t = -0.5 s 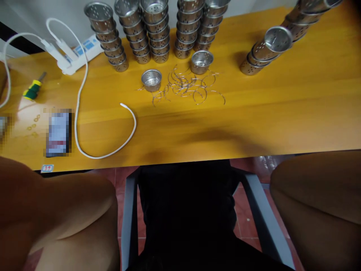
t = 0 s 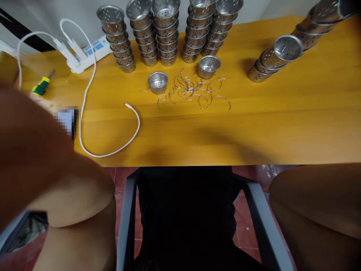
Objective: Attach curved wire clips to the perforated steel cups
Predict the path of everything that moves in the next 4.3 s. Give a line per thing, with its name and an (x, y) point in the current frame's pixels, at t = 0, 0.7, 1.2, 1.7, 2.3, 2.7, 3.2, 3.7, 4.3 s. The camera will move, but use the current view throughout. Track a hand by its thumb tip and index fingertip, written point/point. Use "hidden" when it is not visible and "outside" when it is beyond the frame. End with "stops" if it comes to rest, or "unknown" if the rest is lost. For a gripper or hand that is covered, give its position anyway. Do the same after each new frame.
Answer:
perforated steel cup: (158, 82) (165, 74) (169, 76) (170, 77) (160, 113) (123, 111) (102, 83) (140, 67) (98, 78)
white charging cable: (81, 114) (81, 114) (81, 114) (81, 114) (80, 115) (80, 113) (84, 105) (78, 104) (80, 107)
curved wire clip: hidden (198, 82) (199, 76) (191, 71) (192, 68) stops

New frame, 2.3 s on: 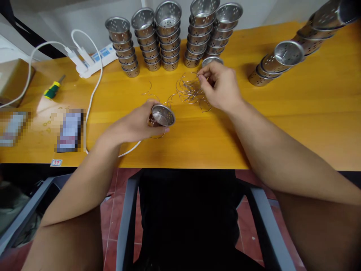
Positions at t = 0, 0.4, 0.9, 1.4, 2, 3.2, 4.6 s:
perforated steel cup: (162, 116) (127, 114) (108, 87) (144, 72) (104, 83) (177, 88) (176, 89)
white charging cable: (87, 117) (87, 116) (90, 108) (85, 107) (86, 110) (88, 107) (88, 107)
curved wire clip: (193, 74) (190, 75) (191, 75) (191, 73) (192, 74) (184, 78) (186, 77)
left hand: (165, 131)/(161, 114) (136, 123)/(123, 107) (122, 92)/(103, 83) (164, 74)/(148, 71) (119, 85)/(103, 80) (186, 101)/(176, 77) (176, 110)/(173, 79)
right hand: (190, 77)/(195, 80) (188, 80)/(192, 81) (187, 80)/(191, 81) (190, 76)/(193, 79) (189, 77)/(192, 81) (181, 84)/(181, 85) (184, 81)/(184, 81)

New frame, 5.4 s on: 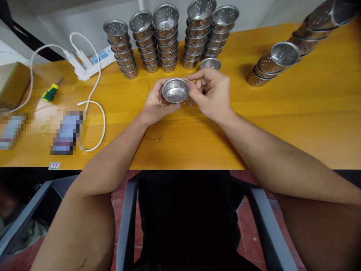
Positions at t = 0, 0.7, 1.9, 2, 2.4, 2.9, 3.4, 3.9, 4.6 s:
curved wire clip: (185, 80) (184, 84) (179, 92) (178, 94) (178, 99) (177, 100) (176, 100) (173, 97) hidden
left hand: (176, 110)/(172, 82) (178, 113)/(176, 83) (178, 113)/(179, 85) (177, 112)/(178, 86) (180, 114)/(181, 85) (182, 113)/(181, 84) (181, 112)/(180, 84) (178, 105)/(174, 77) (179, 106)/(173, 75)
right hand: (179, 83)/(184, 84) (175, 88)/(183, 89) (171, 97)/(178, 93) (174, 103)/(179, 95) (175, 104)/(186, 96) (173, 104)/(187, 96) (173, 105)/(186, 97) (173, 102)/(179, 86) (170, 109)/(168, 99)

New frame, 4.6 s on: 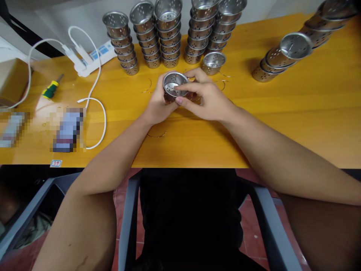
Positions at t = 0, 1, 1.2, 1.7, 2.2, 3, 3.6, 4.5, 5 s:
perforated steel cup: (175, 86) (229, 50) (258, 65) (298, 86) (297, 86) (295, 83) stops
perforated steel cup: (213, 62) (213, 62) (213, 62) (213, 62) (213, 62) (174, 84) stops
curved wire clip: hidden hidden hidden hidden hidden hidden (193, 87) (192, 90) (194, 75)
left hand: (181, 102)/(175, 70) (177, 98)/(170, 69) (177, 99)/(169, 70) (174, 99)/(171, 72) (173, 98)/(172, 73) (179, 102)/(171, 67) (179, 97)/(170, 70) stops
right hand: (172, 106)/(170, 95) (211, 77)/(224, 37) unknown

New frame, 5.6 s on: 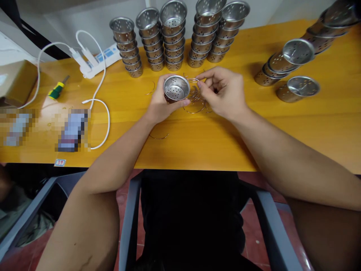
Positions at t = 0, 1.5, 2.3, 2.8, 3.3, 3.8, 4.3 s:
perforated steel cup: (177, 90) (180, 96) (182, 96) (182, 98) (182, 98) (180, 93) (182, 92)
curved wire clip: (192, 80) (185, 93) (186, 98) (186, 102) (186, 103) (183, 101) hidden
left hand: (186, 105)/(176, 77) (190, 110)/(188, 88) (189, 106)/(187, 90) (188, 117)/(187, 89) (187, 117)/(188, 90) (184, 110)/(183, 83) (185, 108)/(181, 79)
right hand: (194, 84)/(194, 83) (183, 95)/(185, 94) (188, 108)/(191, 103) (187, 108)/(193, 101) (187, 111)/(193, 102) (188, 106)/(188, 89) (183, 110)/(180, 90)

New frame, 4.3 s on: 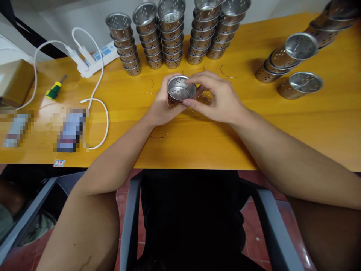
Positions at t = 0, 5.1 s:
perforated steel cup: (181, 90) (329, 62)

